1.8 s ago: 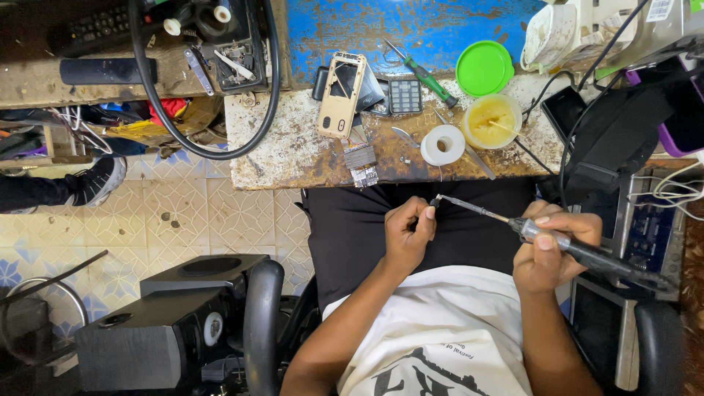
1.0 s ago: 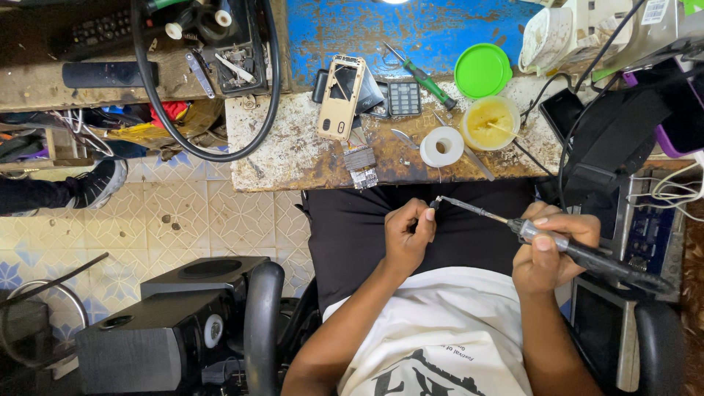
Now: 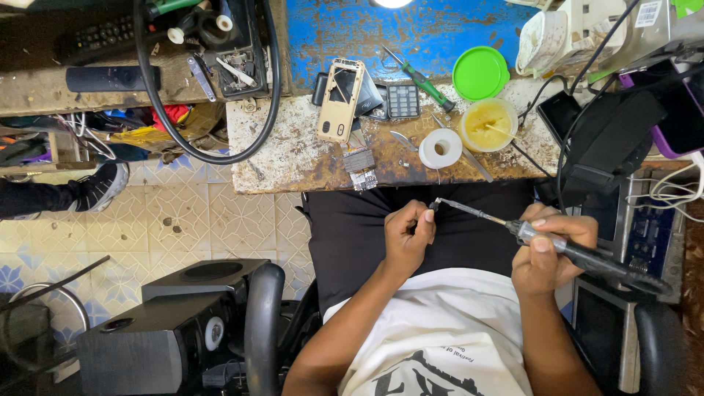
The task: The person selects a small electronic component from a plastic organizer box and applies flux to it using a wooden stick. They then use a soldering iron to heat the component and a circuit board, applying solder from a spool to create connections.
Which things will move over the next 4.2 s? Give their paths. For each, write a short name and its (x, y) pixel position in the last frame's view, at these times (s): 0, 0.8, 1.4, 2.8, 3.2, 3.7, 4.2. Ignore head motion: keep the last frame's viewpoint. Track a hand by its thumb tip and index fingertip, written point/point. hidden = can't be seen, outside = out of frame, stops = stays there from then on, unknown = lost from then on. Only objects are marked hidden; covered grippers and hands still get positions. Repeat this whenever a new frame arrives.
soldering iron: (542, 239) (599, 244) (666, 73) (631, 274) (617, 271) (604, 265) (601, 263)
small black plug with metal connector: (435, 206) (424, 213) (407, 227) (542, 274) (533, 277) (527, 272) (522, 269)
left hand: (430, 211)/(427, 234) (421, 224)/(429, 233) (407, 237)/(413, 243) outside outside outside (266, 138)/(236, 96)
right hand: (541, 239)/(545, 228) (593, 251)/(623, 238) (620, 107)/(661, 45) (542, 268)/(624, 290) (535, 277)/(603, 291) (530, 273)/(598, 285) (534, 261)/(584, 269)

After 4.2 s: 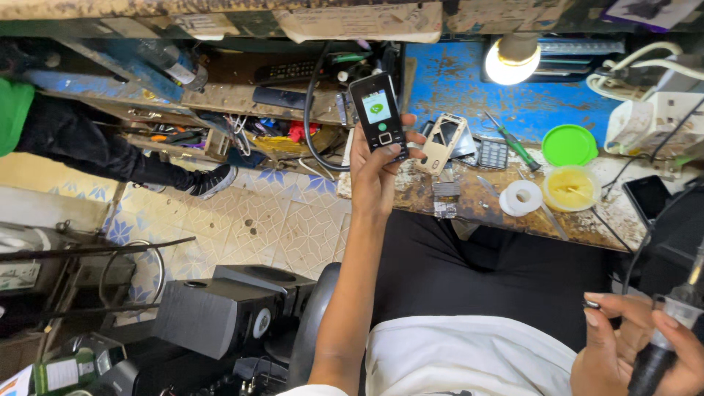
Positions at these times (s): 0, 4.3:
soldering iron: (679, 312) (611, 295)
small black plug with metal connector: (593, 305) (544, 294)
left hand: (399, 145)/(386, 115) (141, 119)/(154, 114)
right hand: (607, 303)/(659, 311) (548, 301)/(600, 305)

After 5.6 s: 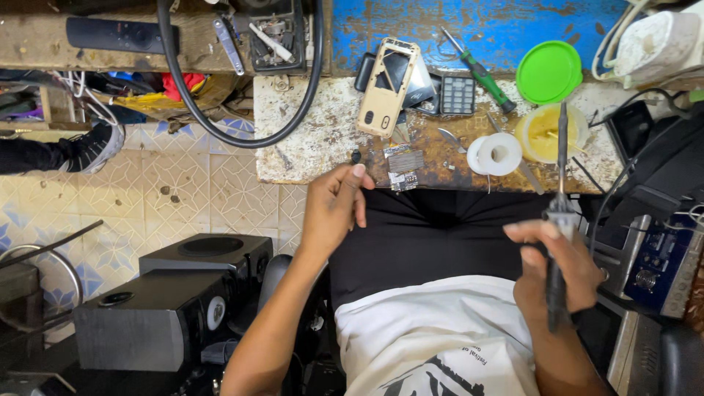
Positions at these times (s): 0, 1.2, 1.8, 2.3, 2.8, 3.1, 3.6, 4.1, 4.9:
soldering iron: (560, 222) (463, 235) (473, 241) (536, 223) (523, 234) (508, 231) (500, 224) stops
white solder spool: (495, 154) (435, 257) (404, 249) (386, 223) (393, 210) stops
left hand: (358, 166)/(371, 189) (440, 284)/(448, 241) (437, 252)/(424, 247) (406, 223)/(397, 223) (389, 214)/(387, 204) (389, 216)/(388, 204) (388, 219)/(389, 210) stops
right hand: (531, 253)/(542, 231) (445, 270)/(448, 253) (441, 258)/(445, 256) (512, 254)/(524, 235) (542, 245)/(554, 236) (526, 238)/(535, 230) (515, 232)/(526, 225) stops

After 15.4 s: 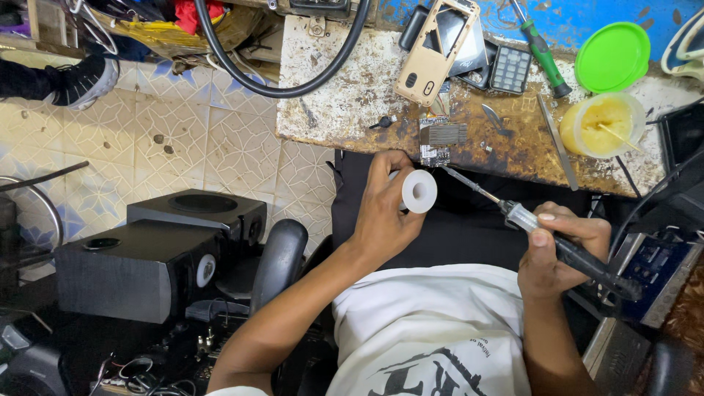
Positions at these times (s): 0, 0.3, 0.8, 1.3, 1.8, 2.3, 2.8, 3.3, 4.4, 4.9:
soldering iron: (525, 219) (526, 220) (531, 221) (559, 228) (584, 238) (589, 242) (571, 233) (571, 216) (587, 222) (592, 230)
small black plug with metal connector: (384, 122) (384, 122) (384, 122) (384, 122) (384, 122) (381, 131) (386, 132) (412, 183) (441, 177) (440, 174)
white solder spool: (419, 191) (419, 191) (415, 192) (343, 128) (329, 122) stops
left hand: (416, 196)/(416, 189) (417, 196)/(417, 190) (418, 195)/(417, 188) (364, 120)/(343, 97) (394, 164)/(400, 141) (389, 131)/(383, 124) (391, 135)/(382, 132) (415, 187)/(408, 187) (446, 187)/(439, 189) (446, 183)/(439, 189)
right hand: (544, 232)/(554, 222) (546, 233)/(555, 224) (552, 234)/(560, 226) (585, 243)/(587, 234) (611, 255)/(610, 245) (620, 257)/(618, 246) (598, 240)/(598, 235) (592, 219)/(609, 220) (610, 230)/(592, 242) (618, 245)/(602, 251)

